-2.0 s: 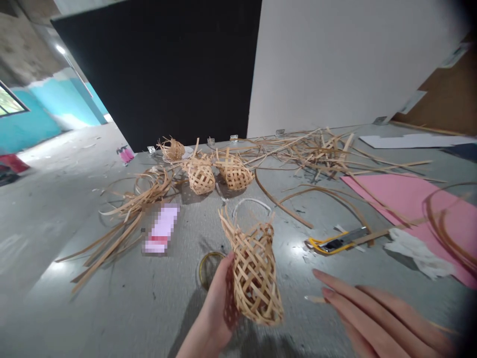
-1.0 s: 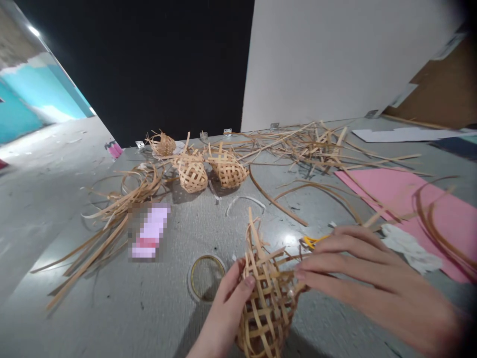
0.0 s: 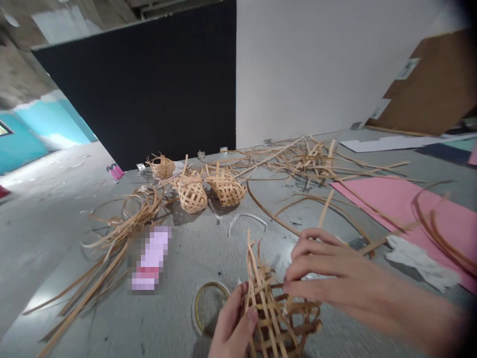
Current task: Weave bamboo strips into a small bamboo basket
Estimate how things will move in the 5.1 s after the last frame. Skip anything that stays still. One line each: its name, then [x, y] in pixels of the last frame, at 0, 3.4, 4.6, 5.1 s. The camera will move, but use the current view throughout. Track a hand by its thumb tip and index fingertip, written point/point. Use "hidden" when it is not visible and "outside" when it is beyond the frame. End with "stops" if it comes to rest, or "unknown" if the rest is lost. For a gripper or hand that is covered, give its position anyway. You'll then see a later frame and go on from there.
long woven bamboo basket: [279, 316] hidden [268, 340] [265, 334]
thin bamboo strip: [320, 226] [283, 322] [252, 289] [317, 334]
right hand: [294, 270]/[283, 276] [268, 281]/[267, 294] [256, 269]/[265, 274] [277, 305]/[280, 315]

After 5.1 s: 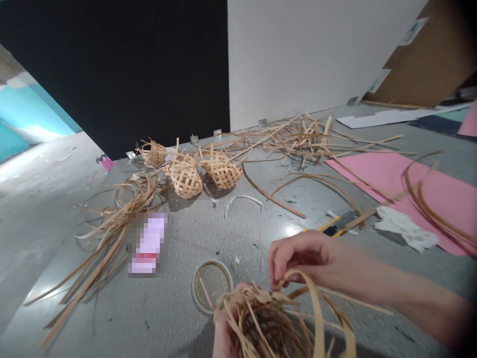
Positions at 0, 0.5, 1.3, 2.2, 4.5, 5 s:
long woven bamboo basket: [262, 304] [259, 299] [260, 294] [257, 290] [294, 234] [294, 234]
thin bamboo strip: [315, 301] [245, 263] [255, 259] [256, 253] hidden hidden
right hand: [275, 278]/[278, 287] [301, 294]/[268, 250] [265, 289]/[251, 265] [268, 278]/[254, 248] [255, 181]/[250, 169] [179, 183]/[185, 176]

